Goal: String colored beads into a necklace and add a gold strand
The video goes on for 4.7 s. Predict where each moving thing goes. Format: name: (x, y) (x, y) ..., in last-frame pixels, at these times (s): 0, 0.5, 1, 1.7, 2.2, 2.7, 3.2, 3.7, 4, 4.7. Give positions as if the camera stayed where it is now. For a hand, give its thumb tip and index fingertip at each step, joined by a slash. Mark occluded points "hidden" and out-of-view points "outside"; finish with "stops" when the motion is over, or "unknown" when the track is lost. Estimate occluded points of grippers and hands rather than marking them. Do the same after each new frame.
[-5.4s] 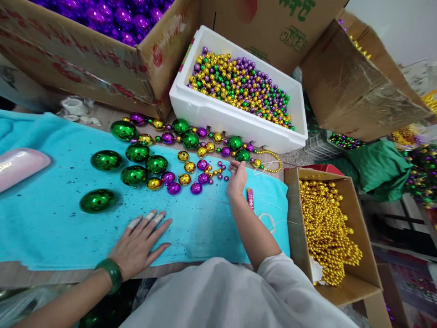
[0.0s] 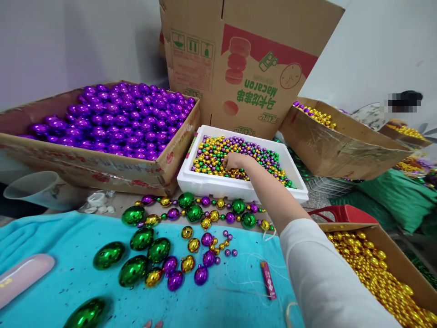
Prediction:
medium purple bead: (201, 275) (201, 275) (201, 275) (201, 275) (201, 275) (201, 275) hidden hidden hidden (203, 288)
small green bead: hidden hidden hidden outside outside outside (207, 317) (201, 310) (224, 324) outside
long needle with white thread: hidden hidden hidden hidden (263, 301) outside outside outside outside (261, 324)
handful of small green beads: hidden (239, 183) (223, 284) (244, 304) stops
right hand: (227, 171)/(223, 169) (238, 179)/(234, 177) (221, 283)/(209, 271) (265, 300)/(260, 296) (275, 305)/(269, 304) outside outside outside outside outside

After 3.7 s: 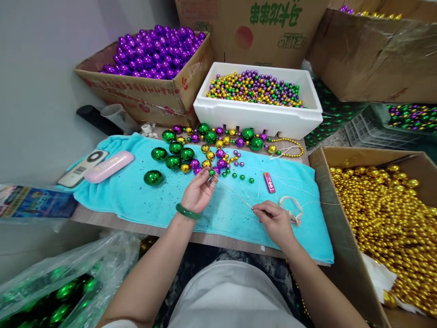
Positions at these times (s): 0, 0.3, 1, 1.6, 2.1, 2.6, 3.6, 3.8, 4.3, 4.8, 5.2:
medium purple bead: hidden hidden (216, 174) (216, 170) (225, 177) (229, 178) (237, 181) (237, 182) (238, 183) (256, 183) (259, 185)
small green bead: (212, 172) (225, 178) (259, 196) (257, 203) (255, 200) (254, 200) (256, 200) (257, 201) (255, 200) (262, 193) (265, 194)
long needle with white thread: (239, 197) (242, 197) (254, 190) (245, 192) (244, 192) (244, 193) (247, 193) (247, 194) (247, 193) (252, 177) (255, 179)
left hand: (210, 172)/(208, 168) (222, 178)/(219, 168) (225, 175)/(219, 167) (215, 170)/(216, 165) (228, 181)/(224, 169) (233, 185)/(229, 170) (245, 191)/(239, 175) (244, 192)/(238, 175) (245, 192)/(239, 177) (235, 156)/(235, 158) (240, 155)/(243, 153)
right hand: (256, 210)/(252, 211) (255, 206)/(251, 207) (264, 202)/(260, 203) (263, 207)/(259, 208) (262, 204)/(258, 206) (259, 203)/(257, 204) (260, 203)/(258, 203) (260, 203)/(258, 204) (259, 202)/(257, 204) (264, 197)/(263, 198) (268, 199)/(266, 199)

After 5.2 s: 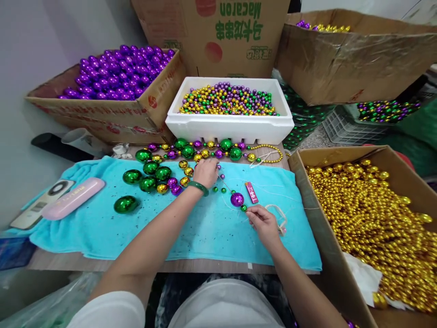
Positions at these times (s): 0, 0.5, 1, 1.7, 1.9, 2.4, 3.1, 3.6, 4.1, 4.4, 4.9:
large green bead: (125, 204) (125, 204) (125, 204) (125, 204) (125, 204) (127, 203) (166, 203) (185, 209) (185, 216) stops
medium purple bead: (237, 200) (231, 205) (225, 207) (221, 211) (224, 208) (217, 213) (215, 218) (217, 215) (220, 218) stops
small green bead: (244, 208) (239, 214) (235, 214) (229, 219) (231, 217) (225, 218) (226, 223) stops
small gold bead: hidden (200, 178) (195, 184) (210, 207) (216, 201) (208, 208) (205, 213) (206, 212) (212, 215) stops
long needle with white thread: (232, 193) (222, 197) (217, 200) (212, 202) (214, 197) (204, 204) (199, 209) (205, 209) hidden hidden hidden
left hand: (217, 169)/(220, 166) (198, 179)/(202, 173) (194, 184)/(197, 178) (212, 207)/(211, 190) (173, 183)/(171, 178) (140, 201)/(134, 194) (167, 204)/(169, 190) (185, 212)/(186, 193) (191, 227)/(188, 200) stops
right hand: (247, 213)/(246, 214) (245, 218)/(243, 219) (240, 219)/(238, 221) (231, 221)/(232, 221) (232, 220)/(234, 220) (229, 222)/(230, 223) (233, 225)/(230, 228) (233, 223)/(231, 225) (232, 222)/(232, 224) (230, 223)/(231, 225) (229, 223)/(228, 216)

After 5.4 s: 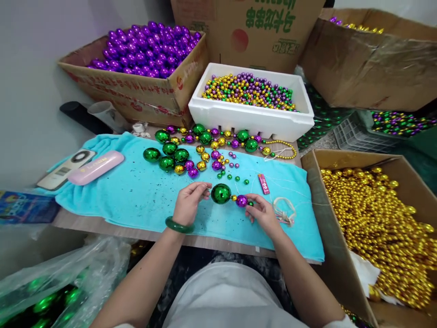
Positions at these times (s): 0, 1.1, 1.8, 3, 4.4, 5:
medium purple bead: (241, 201) hidden hidden (237, 190) stops
small green bead: (251, 204) hidden hidden (243, 185) stops
small purple bead: hidden hidden hidden (199, 165) (193, 167) (218, 183)
long needle with white thread: (210, 190) (208, 181) hidden (235, 199) (227, 196) (229, 197)
left hand: (206, 184)/(209, 185) (216, 195)/(214, 169) (223, 205)/(227, 187) (197, 165)/(199, 159) (192, 166)/(193, 163) (212, 183)/(211, 173)
right hand: (247, 206)/(245, 198) (222, 190)/(218, 191) (246, 192)/(242, 191) (246, 209)/(245, 211) (241, 210)/(240, 212) (238, 207)/(237, 209)

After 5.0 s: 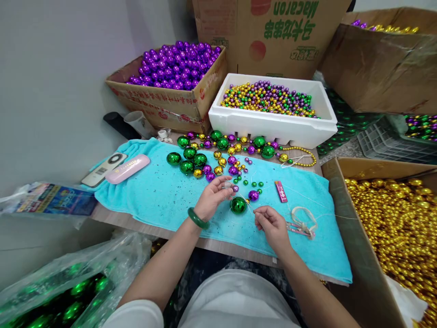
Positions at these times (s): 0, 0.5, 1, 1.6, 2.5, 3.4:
medium gold bead: (198, 173) (201, 175) (204, 177) (210, 183) (218, 186) (250, 197)
small purple bead: (236, 189) (255, 207) (253, 210) (252, 211) (255, 211) (259, 205)
long needle with white thread: (246, 202) (246, 195) (238, 199) (238, 202) (241, 202) (243, 191)
left hand: (230, 188)/(229, 178) (201, 179)/(202, 171) (201, 177)/(203, 170) (207, 183)/(209, 173) (216, 188)/(218, 175) (236, 182)/(238, 179)

